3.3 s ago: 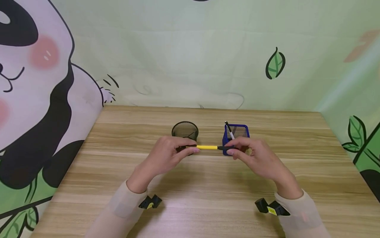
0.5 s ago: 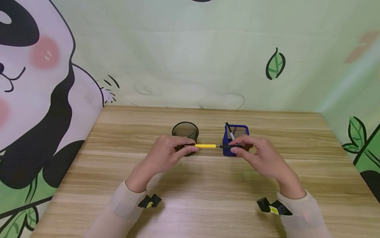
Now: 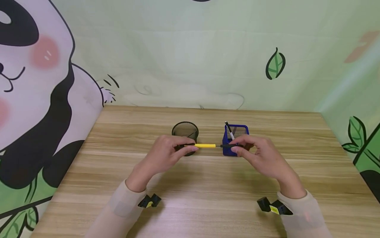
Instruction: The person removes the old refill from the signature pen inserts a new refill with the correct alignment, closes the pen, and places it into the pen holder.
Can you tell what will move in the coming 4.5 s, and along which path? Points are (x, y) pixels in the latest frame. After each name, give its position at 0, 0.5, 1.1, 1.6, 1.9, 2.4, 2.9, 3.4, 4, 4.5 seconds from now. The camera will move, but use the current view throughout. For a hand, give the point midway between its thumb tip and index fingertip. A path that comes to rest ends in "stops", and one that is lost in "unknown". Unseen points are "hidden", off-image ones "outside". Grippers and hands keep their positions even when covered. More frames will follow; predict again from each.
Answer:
yellow pen barrel: (199, 145) (199, 148) (198, 150) (196, 150) (197, 148) (198, 150) (197, 150) (195, 149) (192, 149) (190, 147)
black pen grip tip: (229, 146) (226, 148) (225, 150) (223, 151) (223, 150) (223, 150) (223, 151) (223, 151) (223, 150) (225, 149)
left hand: (194, 146) (195, 148) (194, 151) (199, 151) (204, 149) (211, 147) (209, 150) (207, 149) (205, 148) (204, 147)
right hand: (226, 146) (224, 148) (221, 150) (219, 151) (220, 151) (220, 151) (220, 151) (219, 151) (220, 150) (221, 149)

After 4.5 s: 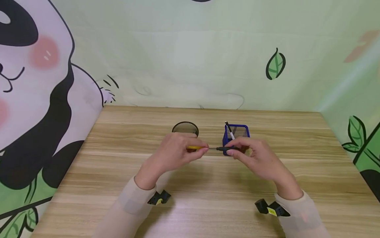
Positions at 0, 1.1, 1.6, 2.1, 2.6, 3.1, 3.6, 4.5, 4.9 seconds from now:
yellow pen barrel: (191, 147) (189, 146) (188, 145) (187, 144) (186, 144) stops
black pen grip tip: (226, 149) (229, 147) (231, 146) (233, 144) stops
left hand: (205, 147) (202, 146) (201, 145) (201, 145) stops
right hand: (222, 149) (226, 147) (226, 146) (229, 145) stops

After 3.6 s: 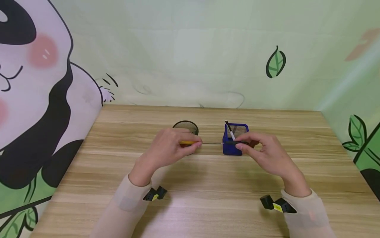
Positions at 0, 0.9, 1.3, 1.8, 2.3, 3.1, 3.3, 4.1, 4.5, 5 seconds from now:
black pen grip tip: (236, 143) (235, 143) (235, 142) (235, 142) (235, 143) (232, 144) (231, 145) (228, 148) (226, 151) (225, 156)
right hand: (231, 143) (230, 143) (230, 143) (230, 143) (229, 144) (227, 145) (226, 146) (225, 147) (226, 149) (226, 154)

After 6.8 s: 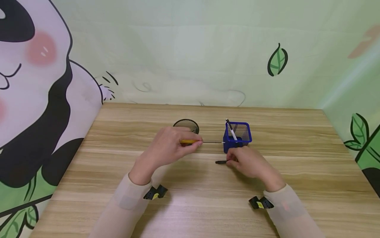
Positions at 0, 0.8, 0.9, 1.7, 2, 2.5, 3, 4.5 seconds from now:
right hand: (222, 159) (222, 158) (223, 158) (223, 157) (222, 157) (221, 156) (219, 154) (216, 147)

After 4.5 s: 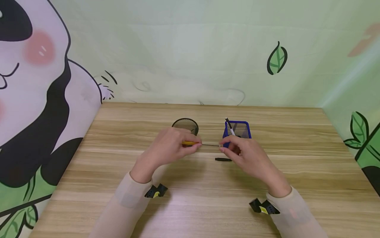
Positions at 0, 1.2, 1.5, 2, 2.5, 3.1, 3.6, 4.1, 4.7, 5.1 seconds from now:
thin pen refill: (207, 145) (207, 145) (208, 145) (211, 143) (213, 142) (214, 142) (214, 144) (214, 148) (213, 153) (212, 154)
left hand: (198, 143) (198, 144) (197, 143) (196, 143) (195, 142) (194, 141) (194, 141) (194, 139) stops
right hand: (216, 146) (217, 147) (219, 146) (222, 145) (224, 144) (225, 144) (225, 146) (224, 148) (222, 151) (221, 152)

